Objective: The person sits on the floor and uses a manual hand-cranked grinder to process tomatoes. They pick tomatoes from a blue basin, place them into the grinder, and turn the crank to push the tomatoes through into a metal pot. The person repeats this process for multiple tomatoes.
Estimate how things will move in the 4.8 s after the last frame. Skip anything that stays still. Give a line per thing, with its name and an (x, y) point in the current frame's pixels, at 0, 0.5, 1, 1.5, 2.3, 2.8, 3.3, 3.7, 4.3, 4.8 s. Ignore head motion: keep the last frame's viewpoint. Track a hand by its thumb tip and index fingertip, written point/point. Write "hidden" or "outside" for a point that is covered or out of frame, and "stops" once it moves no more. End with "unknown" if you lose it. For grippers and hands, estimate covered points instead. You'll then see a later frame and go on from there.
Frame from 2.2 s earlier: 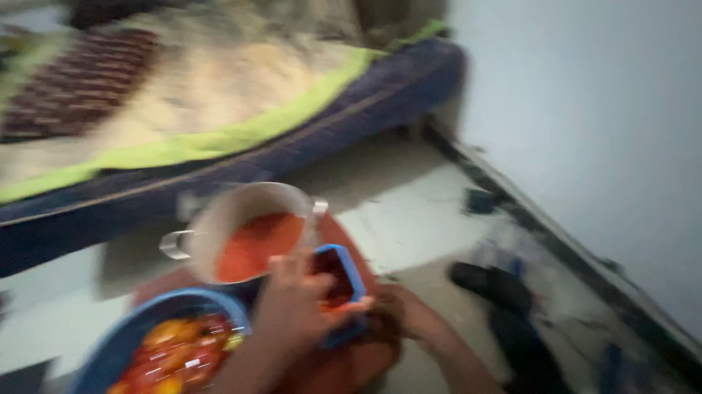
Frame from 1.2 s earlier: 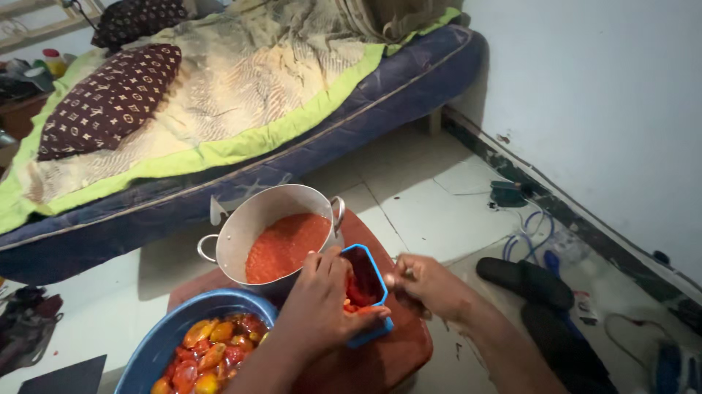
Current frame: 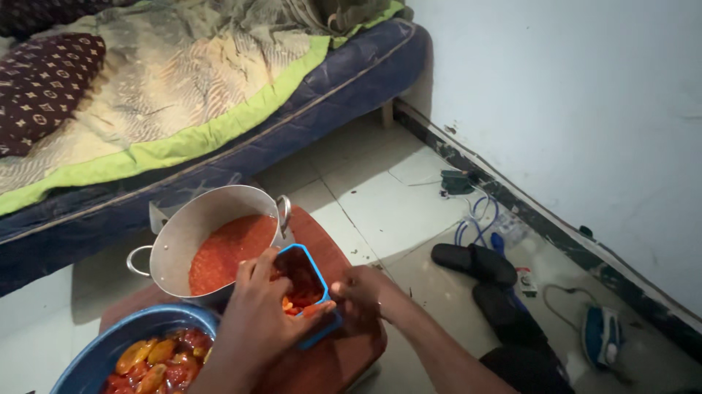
blue hand-cranked grinder: (297, 289) (304, 290) (320, 278) (309, 279) (308, 282) (304, 271) (306, 271) (312, 273) stops
left hand: (329, 310)/(297, 291) (328, 319)/(294, 305) (351, 302)/(308, 284) (333, 304)/(279, 260) (332, 306)/(293, 276) (331, 294)/(302, 278) (329, 294)/(304, 283) (335, 300)/(307, 294) (335, 300)/(298, 293) (331, 302)/(292, 271)
right hand: (333, 288)/(341, 294) (313, 248)/(321, 255) (358, 287)/(362, 295) (340, 275)/(344, 279) (342, 264)/(352, 275) (333, 240)/(343, 252) (335, 252)/(348, 255) (327, 236)/(335, 245) (352, 273)/(357, 282) (341, 270)/(349, 274)

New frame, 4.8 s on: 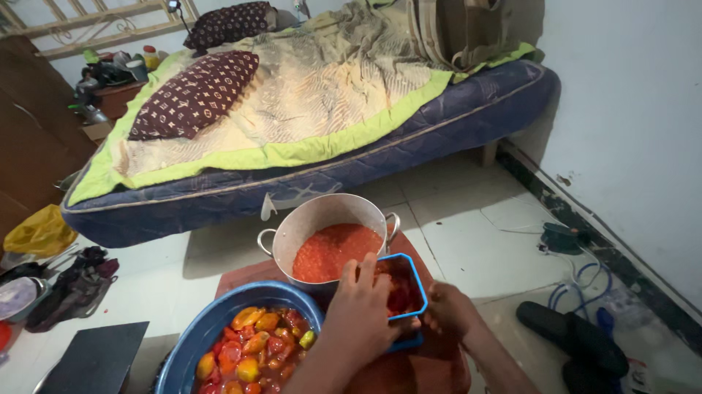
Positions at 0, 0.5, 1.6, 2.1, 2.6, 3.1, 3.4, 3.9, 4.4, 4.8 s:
left hand: (416, 326)/(384, 285) (420, 327)/(383, 288) (418, 327)/(399, 296) (420, 335)/(390, 309) (418, 330)/(383, 309) (417, 330)/(388, 299) (415, 332)/(394, 299) (417, 330)/(398, 298) (422, 325)/(393, 284) outside
right hand: (420, 299)/(426, 305) (420, 266)/(423, 277) (421, 299)/(425, 309) (418, 263)/(422, 276) (431, 300)/(438, 318) (416, 304)/(421, 319) (431, 289)/(430, 309) (502, 199)/(497, 200) (464, 223)/(466, 220) (449, 214)/(456, 212)

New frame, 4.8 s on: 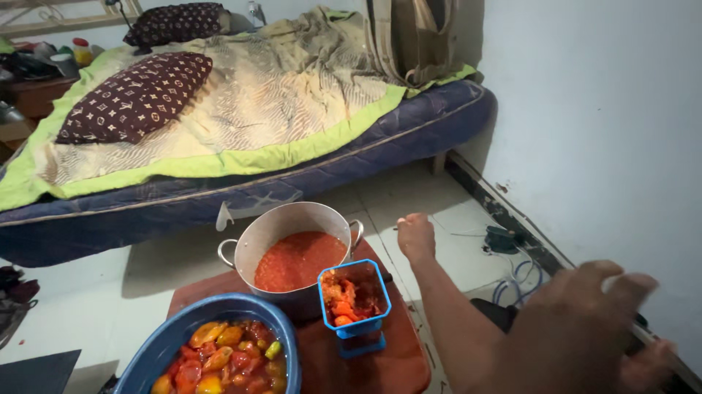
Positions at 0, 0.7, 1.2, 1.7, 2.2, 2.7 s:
left hand: (609, 337)/(596, 276) (514, 206)/(502, 169) (407, 213)/(392, 204) (377, 322)/(341, 302) (377, 322)/(332, 297) (377, 314)/(334, 299)
right hand: (401, 220)/(407, 219) (401, 224)/(406, 227) (390, 260)/(387, 254) (379, 280)/(376, 275) (377, 278)/(377, 275) (379, 310)/(383, 311)

